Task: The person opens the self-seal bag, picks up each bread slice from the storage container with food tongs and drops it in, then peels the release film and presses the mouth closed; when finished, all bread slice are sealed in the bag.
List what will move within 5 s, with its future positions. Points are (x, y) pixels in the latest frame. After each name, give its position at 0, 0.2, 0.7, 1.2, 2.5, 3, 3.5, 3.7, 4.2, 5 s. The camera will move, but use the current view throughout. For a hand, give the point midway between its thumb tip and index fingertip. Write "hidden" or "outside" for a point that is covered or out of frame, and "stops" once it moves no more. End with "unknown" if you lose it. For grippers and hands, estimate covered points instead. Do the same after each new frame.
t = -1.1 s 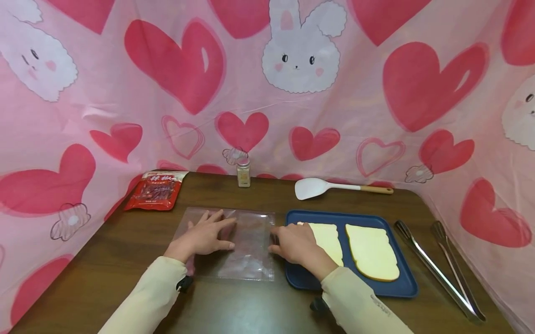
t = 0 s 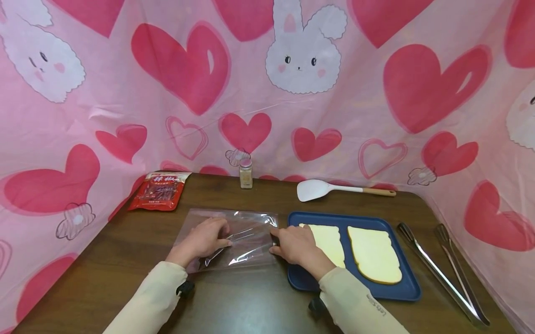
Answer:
metal food tongs: (446, 272) (446, 272) (446, 272) (446, 272) (442, 267) (443, 267) (430, 255) (411, 254) (354, 267) (349, 270)
left hand: (228, 242) (226, 241) (221, 230) (220, 231) (222, 237) stops
right hand: (270, 246) (270, 246) (272, 246) (273, 246) (447, 255) (448, 275) (438, 263) (420, 260) (361, 279) (356, 284)

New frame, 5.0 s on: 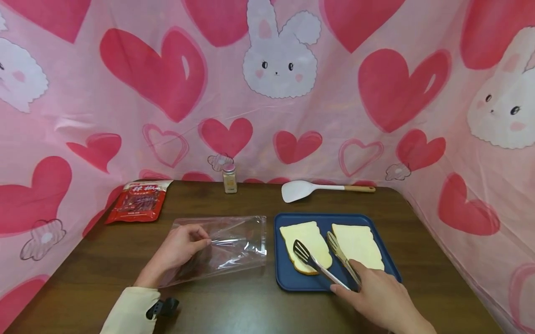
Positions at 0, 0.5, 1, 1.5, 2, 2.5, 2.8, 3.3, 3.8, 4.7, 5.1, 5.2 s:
metal food tongs: (334, 267) (331, 270) (332, 272) (331, 270) (329, 272) (329, 276) (329, 273) (317, 260) (311, 260) (307, 254) (300, 253) (299, 253)
white bread slice: (306, 247) (305, 244) (305, 245) (306, 245) (306, 247) (306, 246) (304, 244) (284, 240) (275, 248) (271, 248) (264, 250) (263, 251)
right hand: (342, 281) (340, 286) (344, 286) (341, 283) (339, 291) (338, 294) (340, 290) (333, 274) (325, 269) (322, 259) (315, 257) (315, 257)

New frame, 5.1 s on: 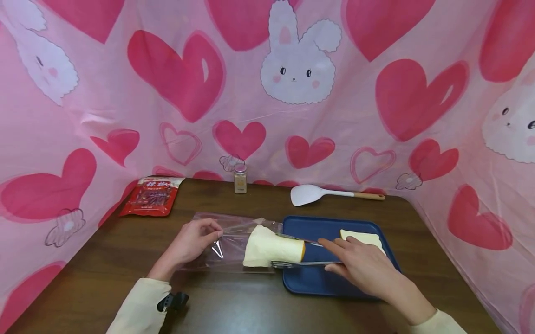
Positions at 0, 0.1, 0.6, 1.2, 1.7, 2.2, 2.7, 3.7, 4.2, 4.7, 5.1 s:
metal food tongs: (308, 253) (307, 253) (303, 254) (290, 253) (285, 253) (279, 251) (273, 249) (267, 253) (263, 254) stops
white bread slice: (273, 248) (272, 248) (269, 251) (255, 249) (249, 248) (243, 246) (238, 246) (235, 248) (232, 248) (234, 244) (234, 239)
left hand: (220, 237) (219, 236) (224, 237) (229, 239) (229, 241) (230, 240) (231, 239) (232, 239) (233, 244) stops
right hand: (322, 259) (323, 259) (317, 259) (302, 258) (297, 258) (293, 255) (285, 254) (280, 259) (276, 260) stops

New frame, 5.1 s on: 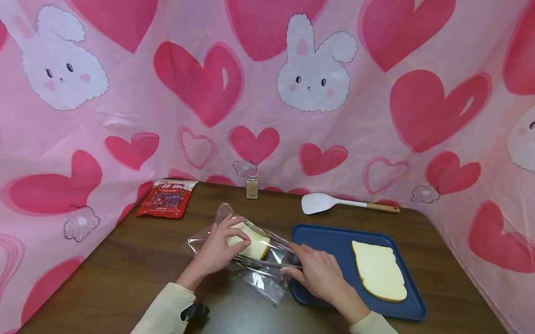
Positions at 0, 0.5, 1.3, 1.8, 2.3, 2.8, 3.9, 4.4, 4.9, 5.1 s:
metal food tongs: (272, 254) (270, 255) (275, 256) (268, 256) (277, 253) (319, 250) (409, 302) (409, 291) (407, 294) (405, 293)
white bread slice: (246, 242) (242, 245) (247, 252) (239, 253) (234, 252) (235, 249) stops
left hand: (248, 246) (245, 242) (243, 245) (243, 247) (239, 243) (234, 239) stops
right hand: (285, 262) (282, 261) (291, 263) (283, 261) (295, 260) (336, 260) (432, 331) (432, 317) (430, 326) (430, 326)

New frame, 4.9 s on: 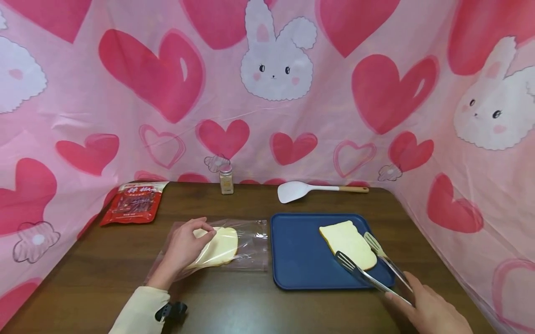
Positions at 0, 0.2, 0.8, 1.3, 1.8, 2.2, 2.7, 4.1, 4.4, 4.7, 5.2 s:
metal food tongs: (379, 270) (377, 269) (373, 267) (366, 270) (348, 258) (317, 254) (308, 250) (300, 235) (294, 238) (290, 238) (289, 239)
white bread slice: (348, 245) (349, 245) (346, 244) (340, 241) (317, 233) (282, 240) (271, 243) (263, 237) (257, 239) (253, 239) (252, 239)
left hand: (212, 235) (212, 236) (213, 235) (212, 235) (211, 234) (210, 233) (211, 234) (210, 233) (212, 234) (220, 238) (221, 242)
right hand: (399, 296) (399, 296) (391, 295) (382, 296) (367, 276) (336, 264) (326, 258) (315, 237) (311, 238) (306, 240) (305, 241)

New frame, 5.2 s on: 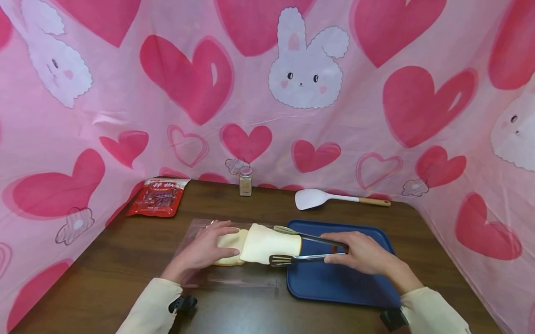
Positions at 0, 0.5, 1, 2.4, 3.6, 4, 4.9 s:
metal food tongs: (306, 248) (307, 251) (299, 249) (286, 254) (267, 253) (265, 254) (259, 253)
white bread slice: (227, 248) (229, 248) (226, 253) (213, 264) hidden hidden hidden
white bread slice: (271, 245) (271, 248) (263, 244) (250, 254) (239, 247) (237, 248) (233, 248)
left hand: (238, 244) (235, 243) (233, 238) (233, 234) stops
right hand: (322, 251) (322, 255) (313, 253) (301, 255) (281, 258) (279, 258) (273, 253)

